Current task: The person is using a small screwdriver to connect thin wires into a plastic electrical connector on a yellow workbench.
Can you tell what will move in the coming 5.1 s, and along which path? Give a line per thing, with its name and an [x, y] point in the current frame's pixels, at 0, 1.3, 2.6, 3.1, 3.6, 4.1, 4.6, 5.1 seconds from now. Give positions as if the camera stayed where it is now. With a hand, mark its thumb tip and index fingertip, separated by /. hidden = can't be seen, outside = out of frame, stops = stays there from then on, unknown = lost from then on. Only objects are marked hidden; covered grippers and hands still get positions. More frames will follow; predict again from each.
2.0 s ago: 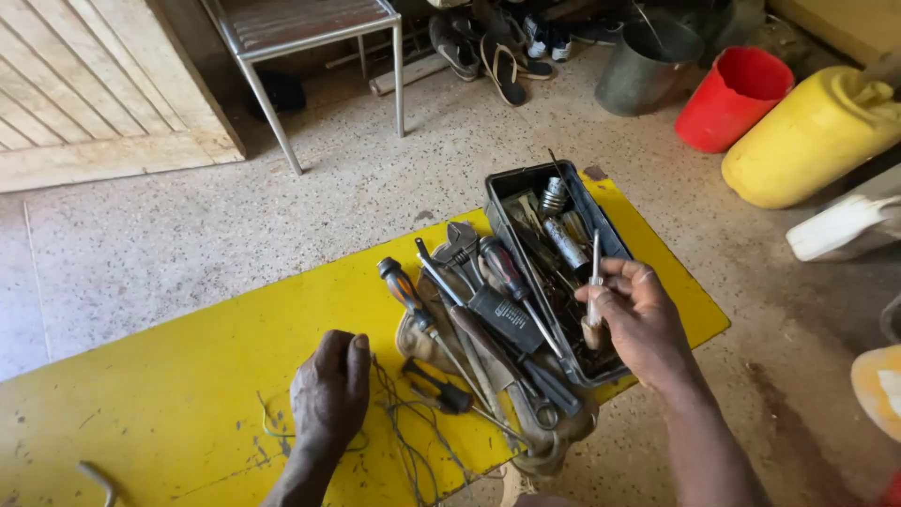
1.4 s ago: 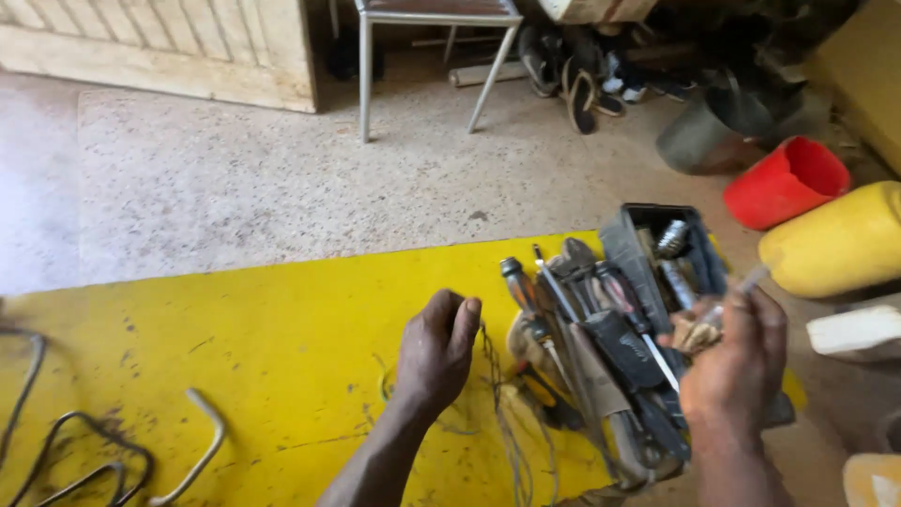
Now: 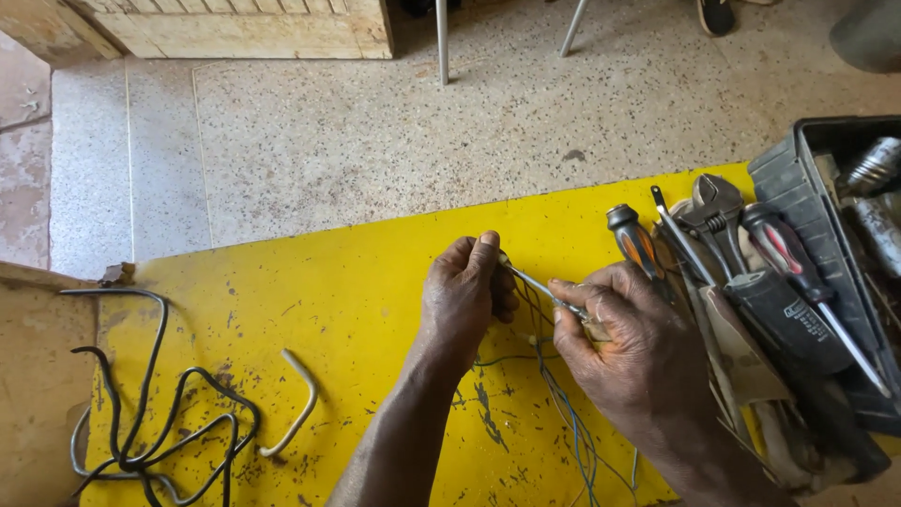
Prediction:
small clear-handled screwdriver: [560, 301] [532, 284] [542, 296] [544, 291] [551, 294] [548, 291] [551, 297] [582, 275]
bundle of thin colored wires with plastic connector: [549, 373] [536, 370] [519, 382] [515, 387] [532, 388] [518, 388] [510, 390] [545, 403]
left hand: [490, 234]/[499, 267] [482, 240]/[493, 272] [501, 245]/[485, 279] [495, 238]/[486, 279] [504, 247]/[488, 281] [498, 244]/[486, 281] [505, 246]/[498, 290] [530, 253]/[520, 297]
right hand: [568, 309]/[557, 286] [538, 298]/[530, 271] [543, 312]/[541, 282] [548, 302]/[534, 282] [551, 308]/[546, 282] [550, 303]/[537, 284] [550, 310]/[537, 282] [545, 293]/[538, 290]

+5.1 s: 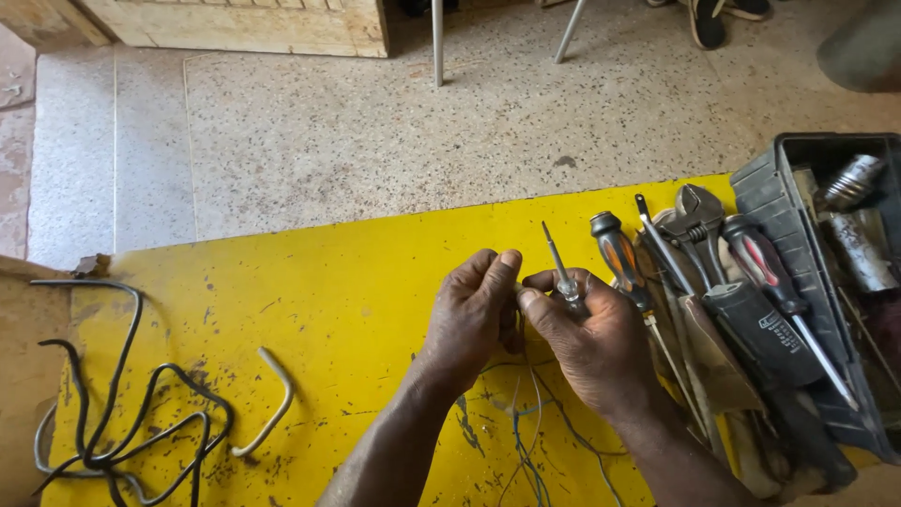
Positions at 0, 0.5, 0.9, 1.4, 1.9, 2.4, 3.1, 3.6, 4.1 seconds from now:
small clear-handled screwdriver: [565, 279] [558, 279] [562, 282] [562, 287] [566, 318] [561, 317] [557, 314] [554, 305] [568, 316]
bundle of thin colored wires with plastic connector: [524, 406] [530, 403] [535, 405] [537, 397] [531, 395] [530, 398] [530, 397] [513, 390] [538, 399]
left hand: [514, 255]/[503, 299] [519, 257]/[527, 299] [519, 260]/[520, 306] [507, 252]/[513, 295] [502, 249]/[502, 291] [504, 251]/[499, 292] [501, 251]/[499, 304] [482, 245]/[489, 294] [509, 259]/[505, 303]
right hand: [527, 296]/[521, 293] [539, 302]/[535, 315] [551, 301]/[546, 319] [559, 310]/[554, 304] [581, 327]/[567, 317] [572, 327]/[559, 307] [556, 325]/[538, 294] [552, 320]/[537, 287] [566, 327]/[552, 300]

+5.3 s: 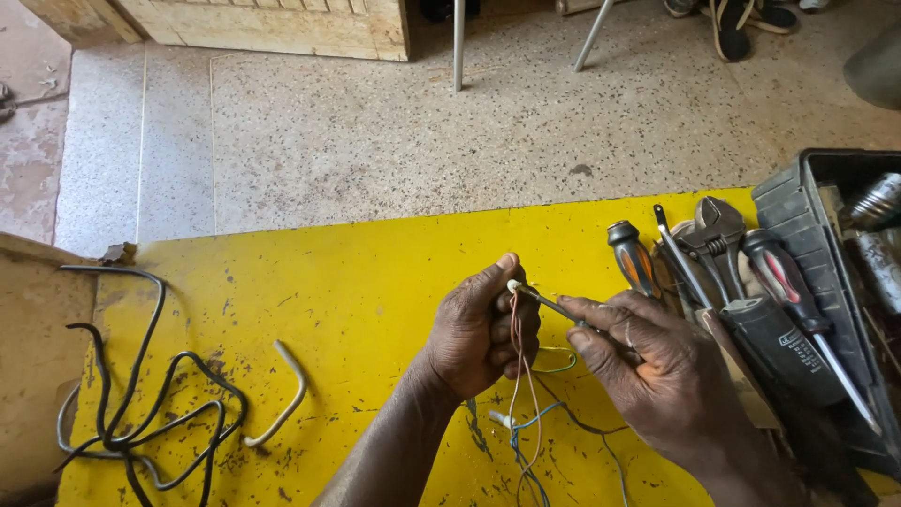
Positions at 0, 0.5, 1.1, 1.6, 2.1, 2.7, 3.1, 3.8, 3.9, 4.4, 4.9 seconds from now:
small clear-handled screwdriver: [574, 318] [586, 321] [579, 315] [573, 312] [616, 351] [596, 369] [602, 339] [582, 337] [584, 336] [598, 327] [594, 326]
bundle of thin colored wires with plastic connector: [518, 408] [528, 409] [528, 410] [544, 417] [568, 451] [547, 446] [542, 429] [551, 415] [554, 417] [546, 422] [538, 413]
left hand: [510, 258]/[502, 309] [515, 258]/[500, 315] [518, 257]/[503, 315] [535, 269]/[514, 318] [558, 314]/[521, 350] [552, 305]/[527, 359] [532, 282]/[511, 331] [534, 279]/[524, 319] [537, 278]/[525, 320] [527, 272]/[513, 326] [519, 267]/[500, 322]
right hand: [577, 341]/[561, 298] [582, 342]/[572, 306] [586, 332]/[574, 299] [590, 330]/[578, 303] [610, 366]/[590, 346] [589, 388]/[563, 372] [597, 355]/[579, 333] [587, 348]/[564, 324] [589, 346]/[564, 322] [582, 348]/[574, 304] [594, 345]/[585, 320]

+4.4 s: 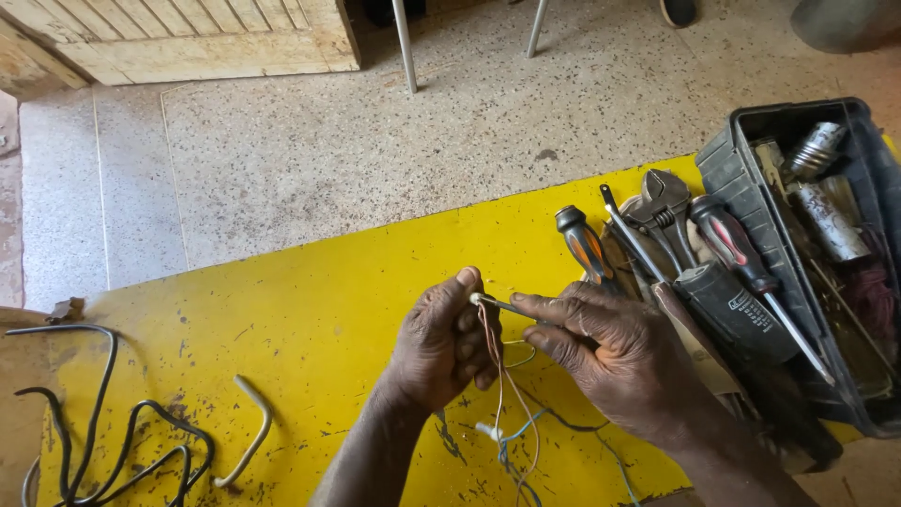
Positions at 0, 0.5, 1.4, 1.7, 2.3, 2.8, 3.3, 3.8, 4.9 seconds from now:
small clear-handled screwdriver: [542, 318] [542, 316] [538, 305] [544, 303] [559, 301] [538, 311] [555, 298] [578, 286] [537, 328]
bundle of thin colored wires with plastic connector: [505, 420] [495, 413] [536, 430] [539, 430] [532, 427] [537, 430] [550, 427] [535, 418] [505, 413]
left hand: [470, 272]/[463, 328] [460, 268]/[449, 326] [518, 299]/[497, 340] [515, 296]/[498, 340] [509, 290]/[488, 334] [510, 293]/[495, 341] [525, 292]/[516, 347] [500, 278]/[511, 315] [469, 267]/[464, 308]
right hand: [529, 341]/[516, 298] [543, 336]/[534, 311] [538, 325]/[552, 342] [537, 323]/[523, 330] [540, 325]/[530, 322] [522, 327]/[532, 341] [545, 317]/[542, 334] [556, 309]/[554, 311] [535, 342]/[516, 307]

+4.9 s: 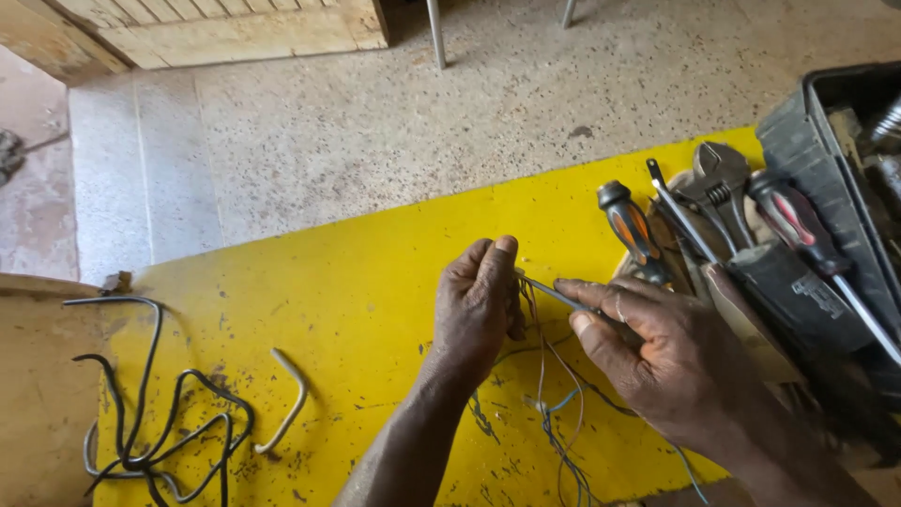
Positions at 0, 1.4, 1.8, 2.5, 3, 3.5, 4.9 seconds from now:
small clear-handled screwdriver: [583, 307] [597, 316] [586, 319] [578, 325] [558, 305] [593, 337] [597, 332]
bundle of thin colored wires with plastic connector: [546, 394] [551, 399] [552, 397] [546, 404] [557, 402] [572, 428] [569, 425]
left hand: [509, 243]/[504, 285] [515, 243]/[511, 286] [517, 244]/[498, 288] [509, 252]/[498, 307] [522, 250]/[510, 319] [550, 293]/[514, 334] [539, 275]/[509, 330]
right hand: [581, 322]/[560, 286] [597, 333]/[586, 301] [588, 326]/[576, 307] [584, 340]/[569, 310] [578, 327]/[559, 299] [601, 346]/[573, 329] [611, 337]/[583, 328]

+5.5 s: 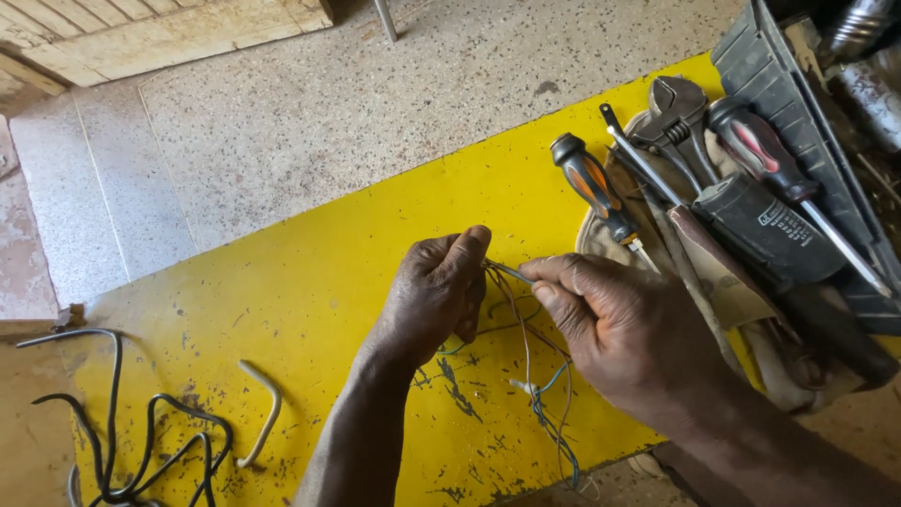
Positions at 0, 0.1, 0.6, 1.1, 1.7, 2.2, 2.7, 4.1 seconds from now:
small clear-handled screwdriver: [529, 279] [518, 277] [566, 313] [568, 307] [560, 291] [550, 283] [548, 273] [535, 278]
bundle of thin colored wires with plastic connector: [534, 372] [534, 373] [553, 406] [543, 404] [538, 392] [533, 380] [528, 370] [497, 373]
left hand: [487, 230]/[471, 305] [489, 231]/[474, 307] [528, 280]/[486, 322] [509, 263]/[475, 312] [499, 251]/[474, 302] [489, 238]/[467, 298] [493, 227]/[481, 268] [469, 258]/[466, 208]
right hand: [539, 291]/[524, 270] [538, 290]/[523, 268] [578, 309]/[550, 303] [585, 296]/[553, 302] [571, 290]/[546, 283] [566, 288]/[537, 269] [547, 286]/[543, 271] [529, 289]/[517, 266]

